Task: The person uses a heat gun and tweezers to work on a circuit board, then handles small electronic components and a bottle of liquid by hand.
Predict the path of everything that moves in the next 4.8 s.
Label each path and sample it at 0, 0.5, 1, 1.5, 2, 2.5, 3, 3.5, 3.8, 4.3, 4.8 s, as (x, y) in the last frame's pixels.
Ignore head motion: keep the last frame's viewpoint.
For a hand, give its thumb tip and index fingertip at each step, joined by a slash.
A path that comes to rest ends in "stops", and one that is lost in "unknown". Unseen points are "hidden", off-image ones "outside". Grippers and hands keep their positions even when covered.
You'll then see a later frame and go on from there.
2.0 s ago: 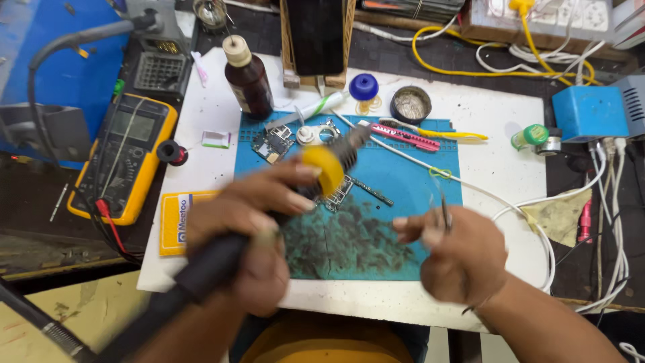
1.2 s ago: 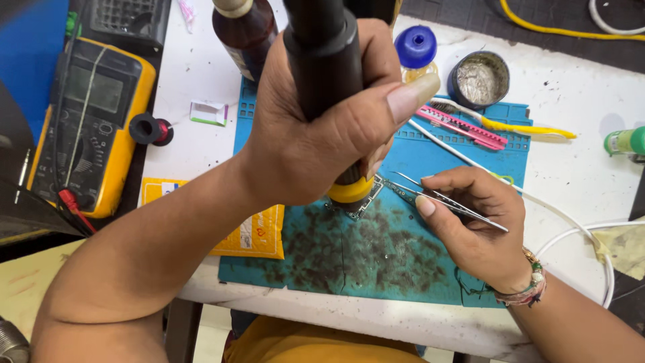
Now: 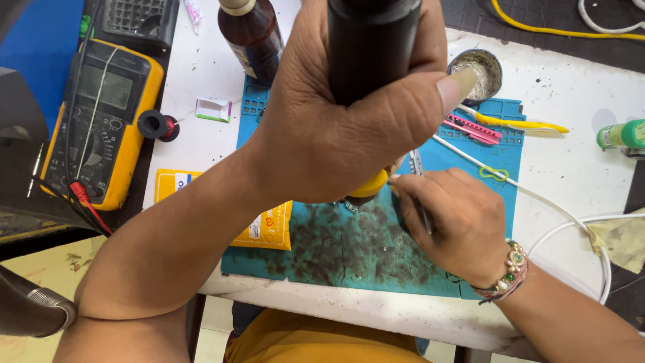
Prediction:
black heat gun with yellow collar: (369, 81) outside (484, 5) (377, 110) (420, 128) (412, 90) (404, 96) (401, 98) (406, 92) (401, 82) (407, 84)
metal tweezers: (421, 197) (322, 215) (356, 273) (394, 336) (488, 189) (484, 155) (482, 190) (444, 201) (446, 205) (440, 188) (474, 188)
yellow Meetoo packet: (237, 214) (237, 214) (218, 266) (232, 269) stops
left hand: (457, 89)/(402, 108) outside/(193, 1) unknown
right hand: (401, 196)/(400, 181) (335, 262)/(318, 229) (229, 274)/(231, 213) outside/(397, 349) (462, 176)/(455, 158) (442, 142)/(437, 123) (423, 196)/(424, 188) (424, 195)/(427, 179) (416, 189)/(423, 173) (409, 172)/(423, 160) (445, 165)/(449, 160)

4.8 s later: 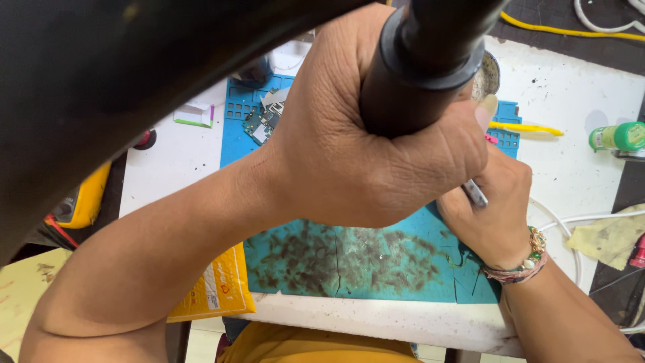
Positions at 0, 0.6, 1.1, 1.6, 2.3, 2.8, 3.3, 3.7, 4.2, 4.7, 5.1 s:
black heat gun with yellow collar: (408, 96) (421, 96) (426, 104) (426, 99) (426, 98) (427, 98) (430, 98) (430, 100) (423, 92) (397, 94) (382, 107)
metal tweezers: (472, 190) (471, 207) (480, 202) (473, 204) (473, 202) (471, 203) (474, 202) (471, 200) (467, 197) (439, 191) (437, 198)
left hand: (480, 140)/(429, 141) (477, 140)/(449, 124) (492, 137)/(462, 118) (460, 144)/(444, 138) (472, 147)/(443, 143) (472, 144)/(432, 150) (469, 148)/(448, 132) (483, 146)/(479, 120) (472, 137)/(449, 124) (463, 120)/(421, 131) (458, 119)/(412, 136)
right hand: (442, 165)/(446, 159) (414, 200)/(414, 190) (407, 197)/(413, 182) (398, 197)/(405, 176) (400, 199)/(407, 186) (395, 196)/(402, 178) (399, 198)/(407, 193) (403, 198)/(410, 192) (410, 198)/(410, 194) (405, 194)/(403, 188) (404, 196)/(400, 183)

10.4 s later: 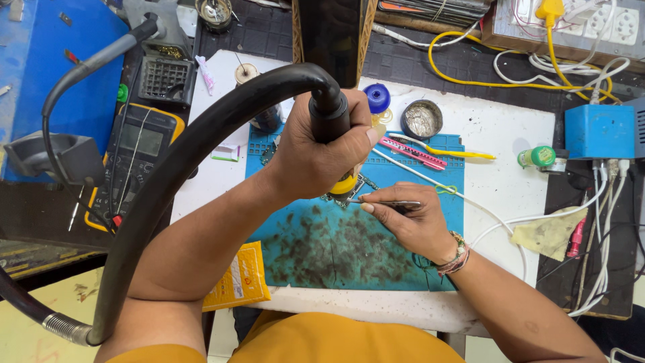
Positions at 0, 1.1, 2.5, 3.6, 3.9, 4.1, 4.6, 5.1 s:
black heat gun with yellow collar: (332, 128) (331, 129) (330, 130) (299, 123) (302, 125) stops
left hand: (376, 133)/(349, 150) (376, 134)/(348, 150) (376, 137)/(349, 151) (354, 132)/(324, 150) stops

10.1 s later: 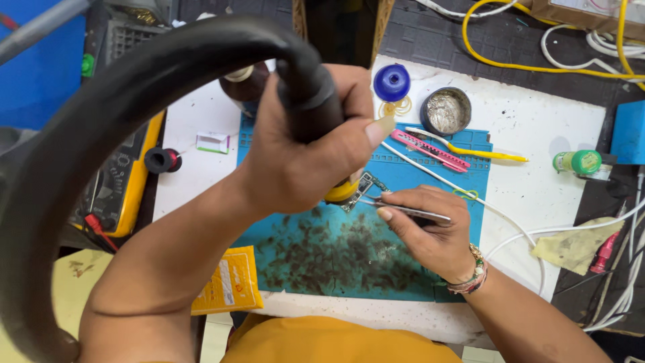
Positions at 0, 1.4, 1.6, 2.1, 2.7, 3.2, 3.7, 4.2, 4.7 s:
black heat gun with yellow collar: (316, 123) (242, 135) (239, 138) (283, 139) (315, 148) (320, 143) (340, 145) (340, 144) (341, 139)
metal tweezers: (406, 210) (395, 202) (405, 198) (459, 161) (417, 206) (442, 202) (434, 194) (424, 197) (422, 197)
circuit board with long narrow arm: (360, 190) (353, 213) (362, 217) stops
left hand: (384, 127)/(343, 154) (339, 130)/(293, 165) (340, 131)/(296, 165) (366, 139)/(327, 172) (383, 152)/(352, 174) (388, 149)/(356, 171) (404, 146)/(361, 170) (398, 144)/(357, 166) (399, 141)/(356, 162)
right hand: (385, 211)/(387, 197) (383, 194)/(371, 178) (387, 190)/(380, 172) (450, 161)/(446, 140) (387, 237)/(397, 192) (408, 200)/(406, 182) (408, 203)/(411, 189) (397, 202)/(400, 196) (394, 201)/(398, 196)

